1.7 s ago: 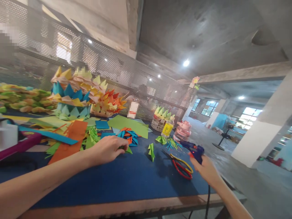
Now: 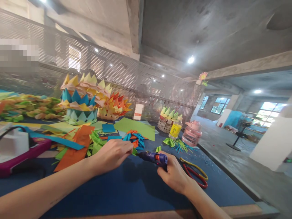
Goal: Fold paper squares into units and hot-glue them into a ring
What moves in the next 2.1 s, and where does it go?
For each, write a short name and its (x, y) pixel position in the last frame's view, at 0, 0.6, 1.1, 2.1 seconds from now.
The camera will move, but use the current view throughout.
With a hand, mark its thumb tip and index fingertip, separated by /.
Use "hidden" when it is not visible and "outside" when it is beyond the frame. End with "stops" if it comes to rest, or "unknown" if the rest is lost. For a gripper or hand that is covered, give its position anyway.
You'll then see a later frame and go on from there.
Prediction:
blue hot glue gun: (156, 159) (175, 162) (201, 167) (213, 175)
right hand: (162, 168)/(162, 166) (179, 170)/(175, 168) (205, 174)/(202, 166) unknown

